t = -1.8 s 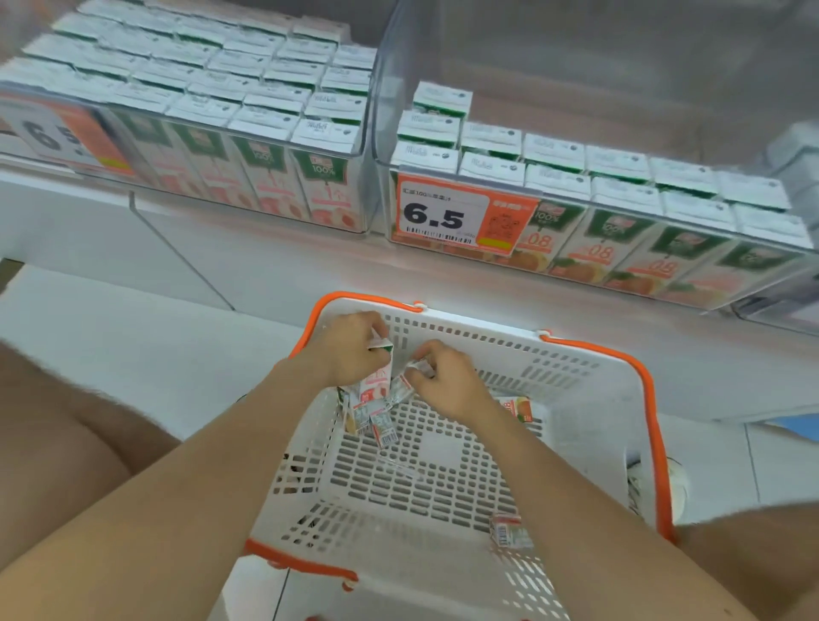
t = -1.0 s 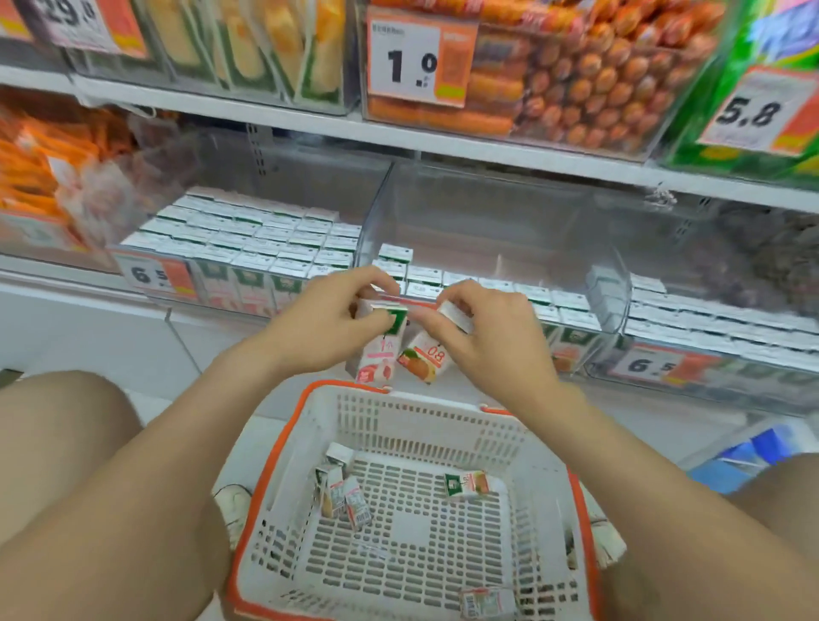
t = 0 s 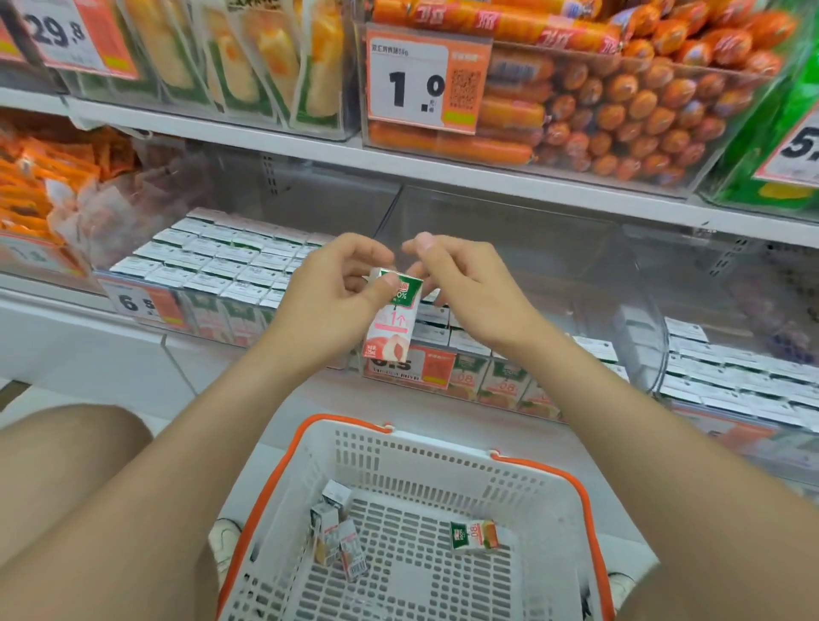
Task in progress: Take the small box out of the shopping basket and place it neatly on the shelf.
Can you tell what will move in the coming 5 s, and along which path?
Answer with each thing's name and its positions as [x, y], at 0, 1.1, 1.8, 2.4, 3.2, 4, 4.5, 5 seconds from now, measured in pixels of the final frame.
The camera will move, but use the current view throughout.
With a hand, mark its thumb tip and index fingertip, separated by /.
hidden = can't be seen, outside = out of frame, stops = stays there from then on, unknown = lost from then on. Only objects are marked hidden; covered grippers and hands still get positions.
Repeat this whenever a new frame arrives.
pink peach juice carton: [392, 318] hidden [351, 247] stops
pink peach juice carton: [351, 549] [351, 549] [351, 549] [355, 564] [393, 560] [387, 461] [418, 328] [445, 305]
orange juice carton: [473, 535] [473, 535] [473, 535] [461, 532] [441, 567] [429, 475] [497, 286] [481, 304]
left hand: [395, 276]/[392, 261] [322, 298]/[319, 278] [354, 503]/[347, 482] [340, 542]/[352, 537] [381, 561]/[392, 537] [393, 458]/[399, 450] [434, 328]/[424, 307] [443, 309]/[447, 256]
right hand: [421, 239]/[410, 272] [356, 240]/[346, 238] [400, 460]/[394, 457] [475, 539]/[465, 517] [433, 562]/[443, 557] [415, 458]/[430, 454] [499, 284]/[514, 265] [481, 303]/[481, 308]

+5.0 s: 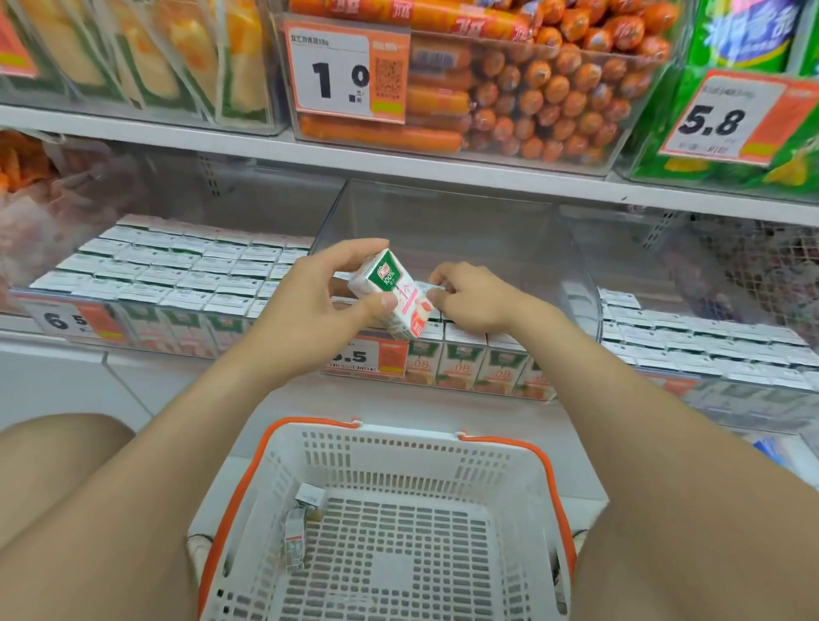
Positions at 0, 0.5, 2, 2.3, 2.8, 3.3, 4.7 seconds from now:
pink peach juice carton: [393, 293] [398, 310] [152, 207] stops
orange juice carton: [294, 539] [294, 539] [294, 539] [294, 539] [294, 539] [275, 527] [270, 424]
pink peach juice carton: outside outside outside outside outside outside [309, 441]
left hand: [390, 298]/[389, 245] [379, 300]/[388, 255] [160, 262]/[138, 255] [159, 309]/[146, 304] [320, 536]/[305, 536] [284, 551]/[291, 518] [255, 423]/[279, 396]
right hand: [432, 290]/[433, 295] [392, 289]/[387, 266] [162, 214]/[149, 193] [157, 256]/[148, 252] [396, 550]/[385, 563] outside [323, 406]/[321, 381]

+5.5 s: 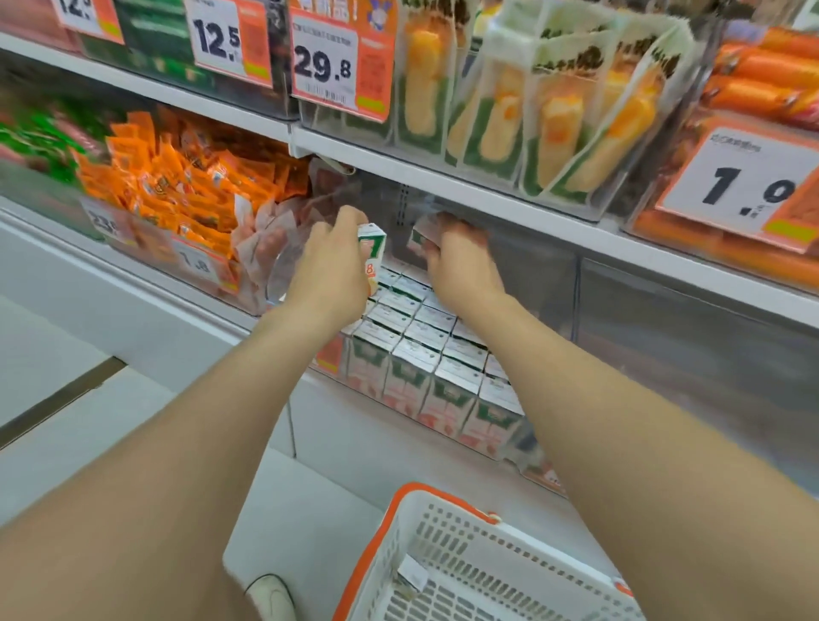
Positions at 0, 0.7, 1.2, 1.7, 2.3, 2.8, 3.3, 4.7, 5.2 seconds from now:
orange juice carton: [370, 257] [401, 258] [595, 371] [777, 433] [700, 433] [717, 432] stops
pink peach juice carton: [426, 236] [413, 248] [406, 255] stops
orange juice carton: [411, 576] [411, 576] [411, 576] [411, 576] [411, 576] [411, 576] [415, 571] [690, 511] [755, 440]
left hand: [366, 267]/[366, 226] [395, 264]/[386, 231] [609, 360]/[637, 330] [663, 457]/[650, 446] [708, 489]/[666, 446] outside/[501, 597] [409, 544]/[406, 559] [724, 581]/[713, 549] [730, 515]/[709, 483]
right hand: [430, 246]/[437, 229] [425, 242]/[408, 224] [611, 334]/[596, 317] [782, 438]/[780, 406] [750, 461]/[707, 424] [594, 616]/outside [449, 620]/[425, 582] [774, 539]/[750, 494] [815, 469]/[795, 425]

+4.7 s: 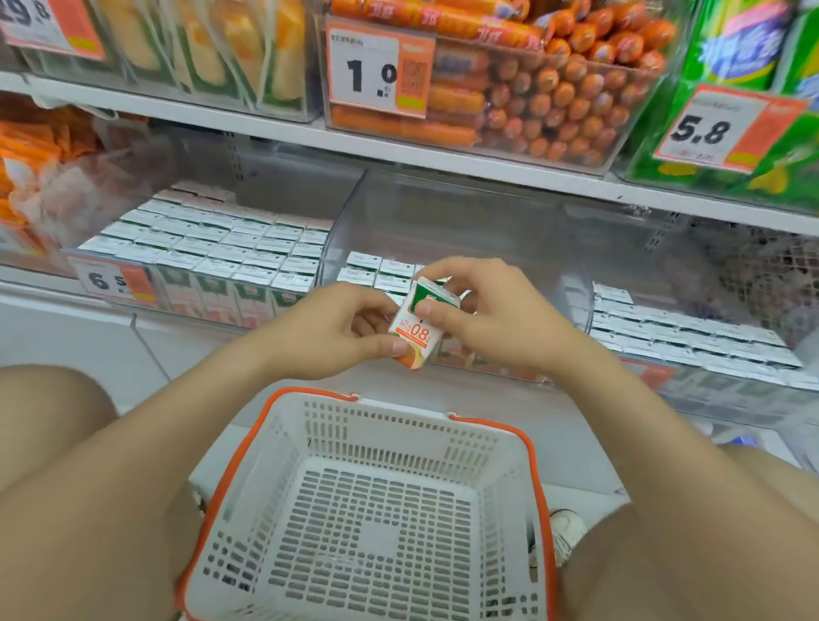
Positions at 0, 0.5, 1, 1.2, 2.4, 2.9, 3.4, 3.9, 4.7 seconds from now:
orange juice carton: [422, 323] [502, 279] [495, 289] [497, 274] stops
clear bin of white-green juice cartons: [691, 333] [691, 333] [691, 333] [691, 333] [691, 333] [658, 335] [650, 308] [661, 322] [661, 322]
left hand: [409, 345]/[409, 331] [443, 317]/[433, 301] [429, 313]/[422, 305] [421, 318]/[424, 313] [593, 347]/[591, 339] [587, 362]/[611, 349] [586, 330]/[604, 319] [536, 307]/[544, 302] [190, 286]/[206, 269]
right hand: [420, 305]/[415, 286] [512, 279]/[502, 254] [489, 284]/[488, 276] [473, 348]/[480, 325] [649, 341]/[646, 325] [680, 379]/[694, 368] [689, 352]/[689, 339] [597, 334]/[589, 311] [288, 326]/[277, 297]

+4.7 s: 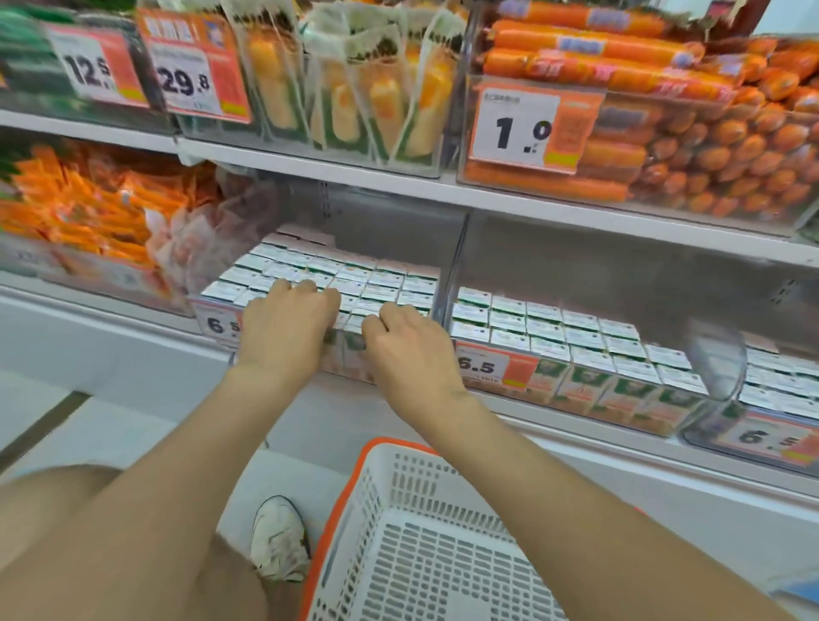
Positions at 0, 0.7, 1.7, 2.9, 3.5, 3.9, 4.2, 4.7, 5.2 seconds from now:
clear bin of peach juice cartons: [333, 284] [342, 272] [302, 286] stops
left hand: [300, 336]/[318, 320] [312, 318]/[334, 302] [541, 360]/[521, 304] [581, 378]/[546, 313] [543, 366]/[477, 294] [548, 364]/[479, 272] [509, 378]/[462, 260] [497, 369]/[480, 264] [736, 401]/[735, 349]
right hand: [394, 382]/[386, 352] [393, 334]/[395, 311] [602, 320]/[613, 338] [559, 328]/[561, 299] [517, 318]/[522, 279] [500, 321]/[502, 283] [480, 311]/[478, 266] [502, 305]/[491, 278] [785, 339]/[769, 329]

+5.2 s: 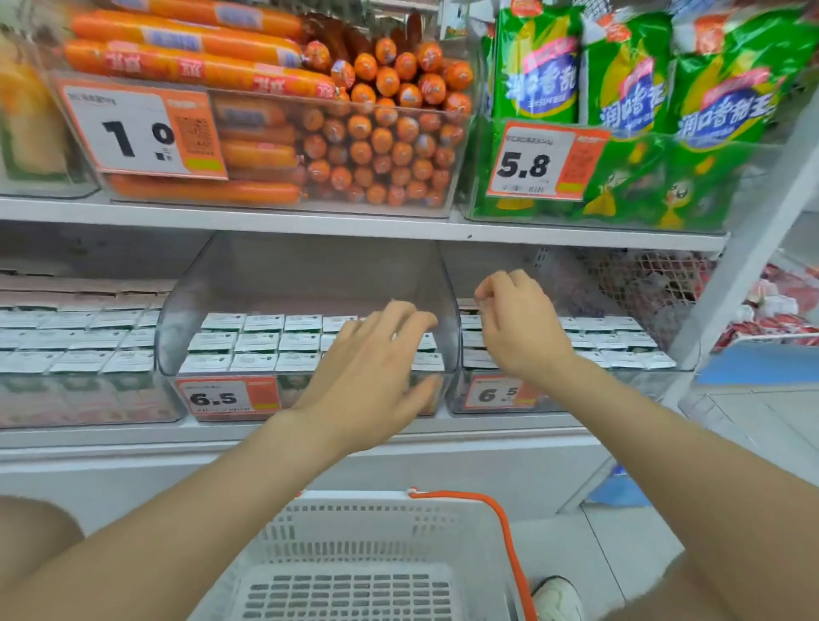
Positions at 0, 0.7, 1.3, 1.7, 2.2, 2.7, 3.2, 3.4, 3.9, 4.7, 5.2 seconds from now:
left hand: [438, 373]/[435, 324] [471, 391]/[455, 316] [555, 379]/[532, 343] [552, 374]/[547, 337] [569, 375]/[555, 329] [532, 380]/[489, 325] [543, 380]/[477, 335] [560, 382]/[518, 338] [569, 376]/[570, 338] [559, 386]/[537, 345] [479, 372]/[434, 318]
right hand: [493, 304]/[485, 297] [459, 310]/[468, 321] [569, 314]/[559, 321] [556, 329]/[561, 324] [592, 326]/[602, 316] [536, 324]/[518, 304] [542, 324]/[527, 306] [616, 308]/[615, 299] [602, 325]/[602, 303] [557, 321]/[550, 312] [473, 306]/[464, 308]

